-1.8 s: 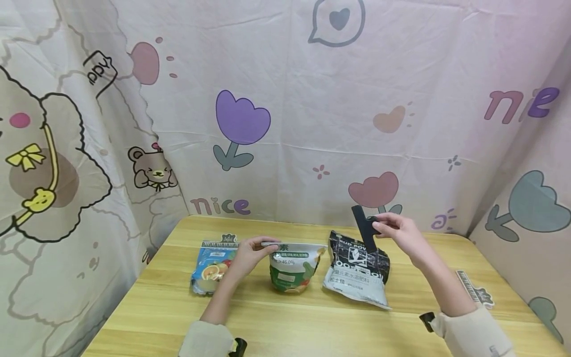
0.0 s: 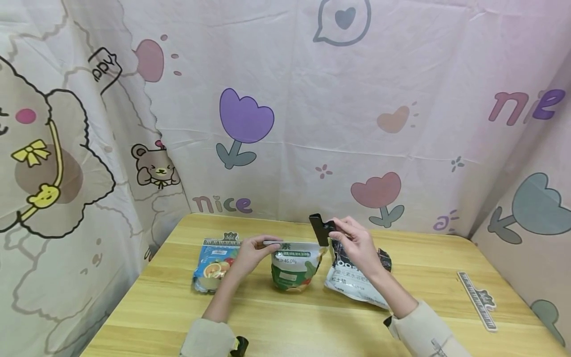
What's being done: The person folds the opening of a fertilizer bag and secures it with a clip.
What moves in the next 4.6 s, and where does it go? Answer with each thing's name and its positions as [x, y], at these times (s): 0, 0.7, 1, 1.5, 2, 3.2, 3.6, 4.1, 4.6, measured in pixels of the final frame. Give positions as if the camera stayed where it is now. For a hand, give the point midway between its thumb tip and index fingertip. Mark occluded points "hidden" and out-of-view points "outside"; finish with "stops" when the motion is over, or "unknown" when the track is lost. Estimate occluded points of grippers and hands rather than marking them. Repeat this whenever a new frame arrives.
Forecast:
black bag clip: [320, 229] [300, 238] [292, 241] [288, 245] [295, 244] [297, 238] [296, 226] [295, 219] [297, 227]
green fertilizer pouch: [294, 267] [294, 266] [294, 267] [293, 268] [294, 269] [294, 265] [294, 257] [294, 252] [295, 257]
left hand: [274, 246] [274, 245] [273, 244] [272, 244] [271, 244] [277, 261] [277, 255] [277, 255] [283, 259]
right hand: [326, 229] [304, 234] [295, 240] [287, 244] [303, 240] [302, 262] [302, 256] [301, 255] [300, 262]

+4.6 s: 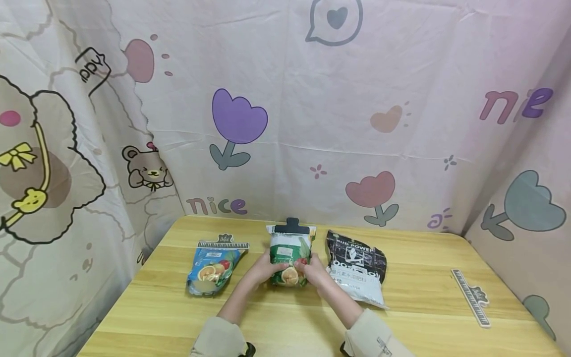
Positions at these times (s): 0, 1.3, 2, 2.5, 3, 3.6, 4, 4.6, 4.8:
black bag clip: [292, 227] [292, 244] stops
green fertilizer pouch: [290, 258] [290, 271] stops
left hand: [279, 260] [278, 271] [277, 267] [313, 261] [335, 276] [335, 281] [333, 280] [329, 275] [329, 273]
right hand: [295, 262] [293, 272] [302, 274] [357, 261] [387, 272] [374, 273] [373, 272] [375, 268] [377, 264]

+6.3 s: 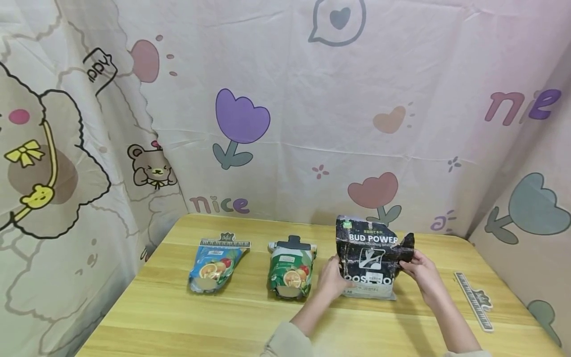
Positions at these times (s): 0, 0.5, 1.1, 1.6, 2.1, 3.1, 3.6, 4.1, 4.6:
black and white fertilizer bag: [369, 259] [370, 260] [370, 261] [370, 262] [370, 262] [369, 273] stops
left hand: [346, 274] [344, 254] [341, 248] [342, 247] [339, 242] [353, 251] [352, 252] [364, 256] [366, 257]

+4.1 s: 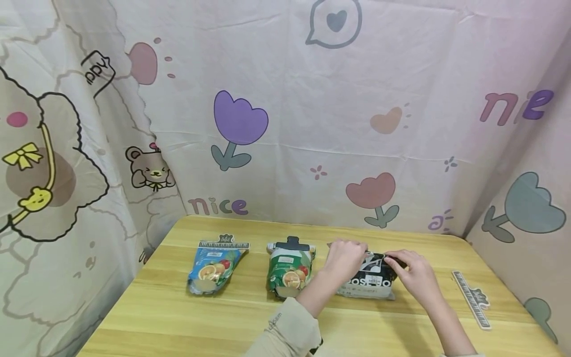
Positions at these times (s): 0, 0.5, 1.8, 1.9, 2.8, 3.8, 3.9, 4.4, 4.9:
left hand: [362, 256] [365, 256] [353, 263] [353, 264] [353, 265] [358, 262] [357, 262] [354, 260] [348, 258]
right hand: [384, 261] [384, 260] [377, 267] [374, 267] [371, 269] [381, 265] [385, 265] [389, 265] [396, 264]

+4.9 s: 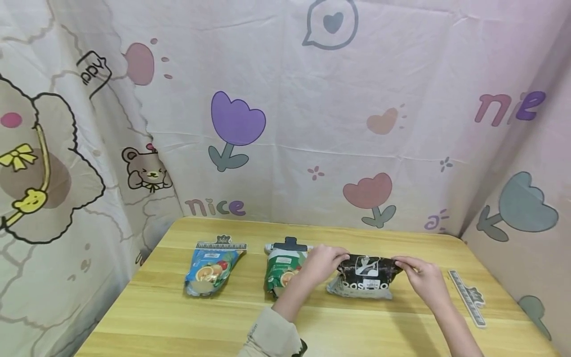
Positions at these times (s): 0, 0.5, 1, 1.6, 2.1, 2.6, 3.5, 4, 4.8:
white piano-key clip: [469, 298] [469, 298] [469, 298] [469, 298] [469, 298] [469, 298] [469, 298] [456, 274] [437, 240]
left hand: [346, 258] [360, 261] [358, 261] [350, 259] stops
right hand: [393, 264] [366, 263] [366, 262] [376, 259] [385, 259] [425, 249] unknown

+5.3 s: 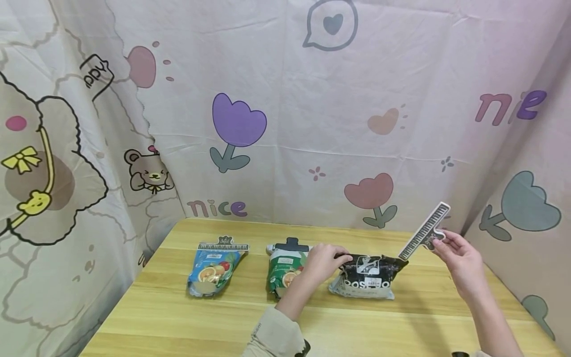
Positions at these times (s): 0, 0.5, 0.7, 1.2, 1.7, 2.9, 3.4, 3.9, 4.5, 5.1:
white piano-key clip: [426, 232] [415, 237] [407, 239] [387, 246] [368, 253] [376, 257] [375, 253] [375, 251] [373, 247] [379, 244]
left hand: [348, 259] [348, 259] [348, 259] [346, 258] [346, 258] [343, 259] [340, 255] [327, 260] [334, 273] [345, 279]
right hand: [434, 240] [427, 242] [419, 243] [394, 248] [378, 254] unknown

